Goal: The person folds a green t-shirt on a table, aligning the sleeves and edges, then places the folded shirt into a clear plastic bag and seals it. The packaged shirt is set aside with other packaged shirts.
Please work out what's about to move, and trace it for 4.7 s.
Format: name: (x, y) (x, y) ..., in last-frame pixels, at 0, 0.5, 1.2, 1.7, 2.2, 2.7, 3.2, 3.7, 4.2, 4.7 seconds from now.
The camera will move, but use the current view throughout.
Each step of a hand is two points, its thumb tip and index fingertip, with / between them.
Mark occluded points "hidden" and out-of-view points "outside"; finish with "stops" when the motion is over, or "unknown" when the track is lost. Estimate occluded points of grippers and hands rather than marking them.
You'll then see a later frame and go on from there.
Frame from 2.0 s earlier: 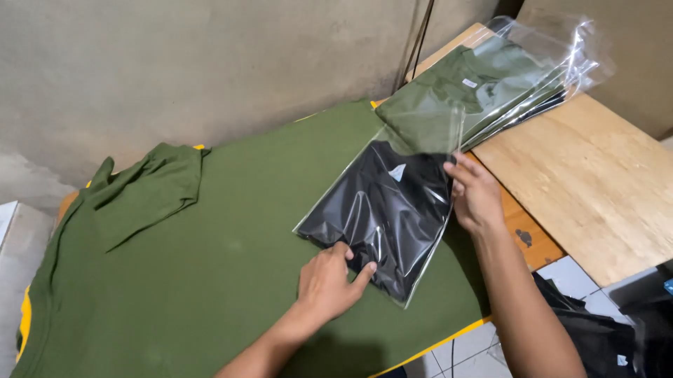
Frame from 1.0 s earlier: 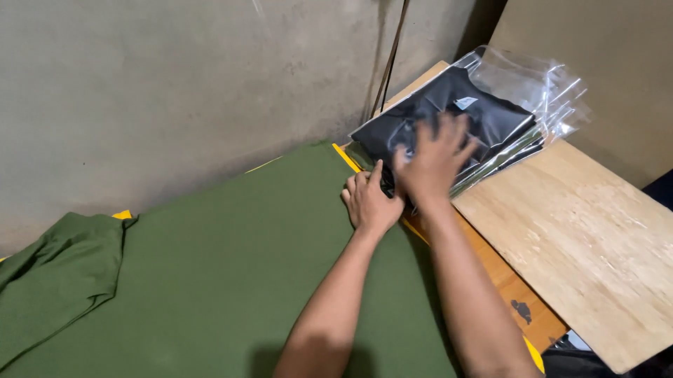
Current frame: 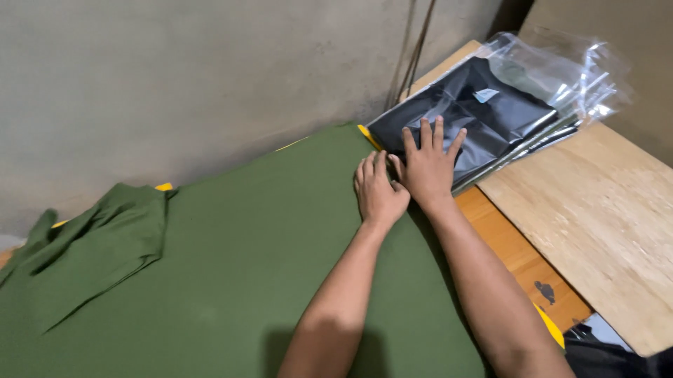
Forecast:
black t-shirt in clear plastic bag: (463, 121) (429, 162) stops
green t-shirt: (226, 294) (226, 294) (226, 294) (294, 289) (283, 286) (272, 281) (267, 285) (250, 309) (250, 309) (254, 321)
left hand: (393, 187)/(384, 154) (295, 285)/(275, 253) (111, 336)/(67, 314) (143, 248)/(125, 255) (133, 187)/(118, 191) (131, 180)/(127, 192) (42, 259)/(42, 239) (121, 336)/(108, 304) outside outside
right hand: (394, 156)/(406, 131) (349, 208)/(350, 182) (350, 219)/(351, 189) (350, 217)/(351, 187) (350, 218)/(350, 188) (287, 167)/(312, 143) (302, 144)/(342, 132) (248, 226)/(261, 196) (406, 337)/(402, 283) (501, 371)/(501, 348)

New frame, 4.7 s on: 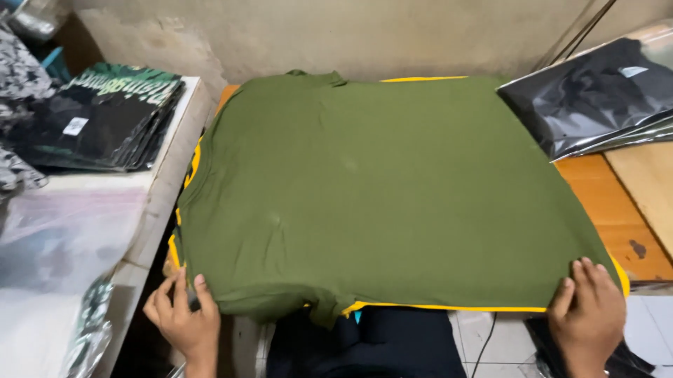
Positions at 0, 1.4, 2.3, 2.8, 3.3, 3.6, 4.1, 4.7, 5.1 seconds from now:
green t-shirt: (384, 184) (381, 186) (379, 184) (376, 185) (376, 185) (374, 183) (374, 182) (370, 158) (369, 147)
left hand: (195, 278)/(183, 271) (210, 307)/(210, 310) (196, 313)/(200, 317) (199, 284)/(209, 288) (187, 280)/(200, 282) (186, 282)/(199, 283) (187, 279)/(203, 276) (201, 157)/(204, 165) (236, 128)/(233, 131)

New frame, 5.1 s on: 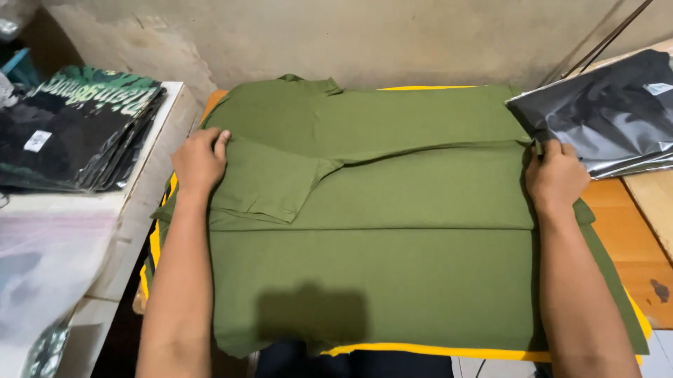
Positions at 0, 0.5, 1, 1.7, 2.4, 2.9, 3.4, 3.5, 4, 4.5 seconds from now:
left hand: (225, 137)/(221, 140) (192, 185)/(175, 181) (159, 231)/(161, 215) (150, 248)/(150, 233) (215, 234)/(203, 215) (399, 221)/(387, 190) (328, 222)/(310, 221) (302, 232)/(293, 239) (224, 245)/(206, 234) (220, 248)/(198, 215)
right hand: (535, 149)/(548, 152) (556, 177)/(593, 160) (598, 200)/(601, 191) (595, 204)/(593, 195) (580, 198)/(593, 189) (495, 171)/(518, 153) (494, 171)/(517, 151) (494, 172)/(517, 152) (429, 215)/(419, 189) (317, 239)/(310, 228)

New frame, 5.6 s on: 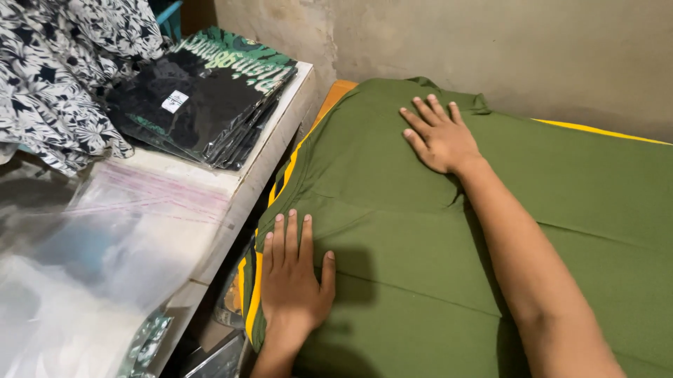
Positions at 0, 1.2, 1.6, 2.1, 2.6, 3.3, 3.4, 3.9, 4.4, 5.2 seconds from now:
green t-shirt: (500, 205) (504, 215) (507, 215) (522, 220) (505, 212) stops
left hand: (329, 255)/(306, 216) (332, 255)/(310, 221) (352, 217)/(338, 189) (340, 219)/(333, 193) (434, 207)/(427, 199) (408, 165)/(400, 161) stops
right hand: (405, 133)/(402, 109) (409, 250)/(407, 238) (428, 259)/(424, 247) (438, 272)/(444, 254) (592, 223)/(597, 217) outside outside outside outside outside

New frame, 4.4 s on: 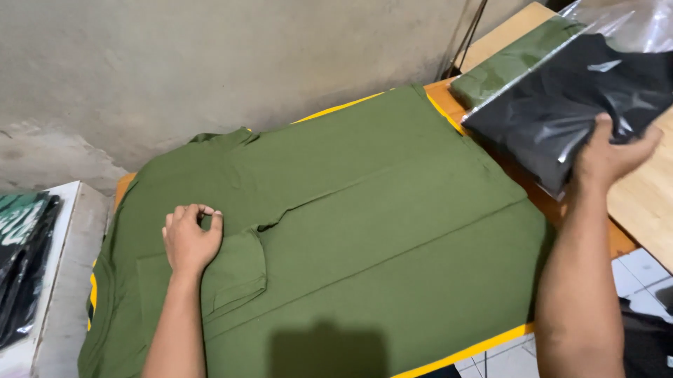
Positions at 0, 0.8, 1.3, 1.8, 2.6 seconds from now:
black t-shirt in clear plastic bag: (568, 105) (595, 174) (595, 174) (595, 174) hidden
left hand: (215, 214)/(212, 215) (215, 216)/(211, 216) (220, 216)/(209, 214) (220, 212)/(197, 201) (188, 187)/(168, 188)
right hand: (608, 116)/(639, 119) (523, 197)/(543, 175) (423, 174)/(429, 148) (422, 107)/(432, 97) (408, 91)/(402, 87)

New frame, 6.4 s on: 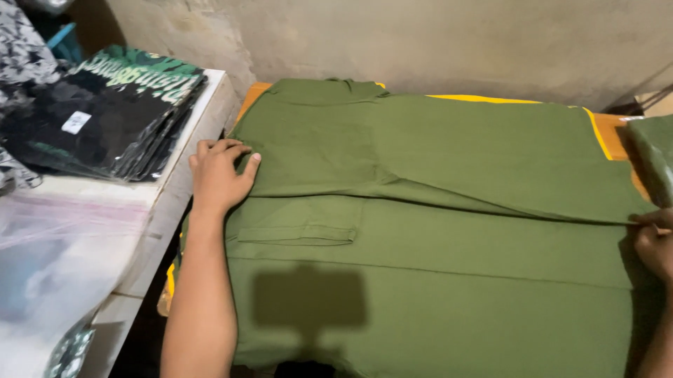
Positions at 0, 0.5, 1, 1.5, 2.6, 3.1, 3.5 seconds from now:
left hand: (257, 156)/(250, 151) (384, 200)/(403, 182) (411, 205)/(425, 180) (282, 147)/(271, 135) (238, 138)/(235, 136) (234, 145)/(231, 138) (284, 148)/(284, 139)
right hand: (641, 221)/(631, 218) (603, 214)/(585, 198) (598, 222)/(585, 210) (464, 147)/(448, 151) (349, 181)/(339, 178) (348, 183)/(355, 152) (486, 166)/(507, 150)

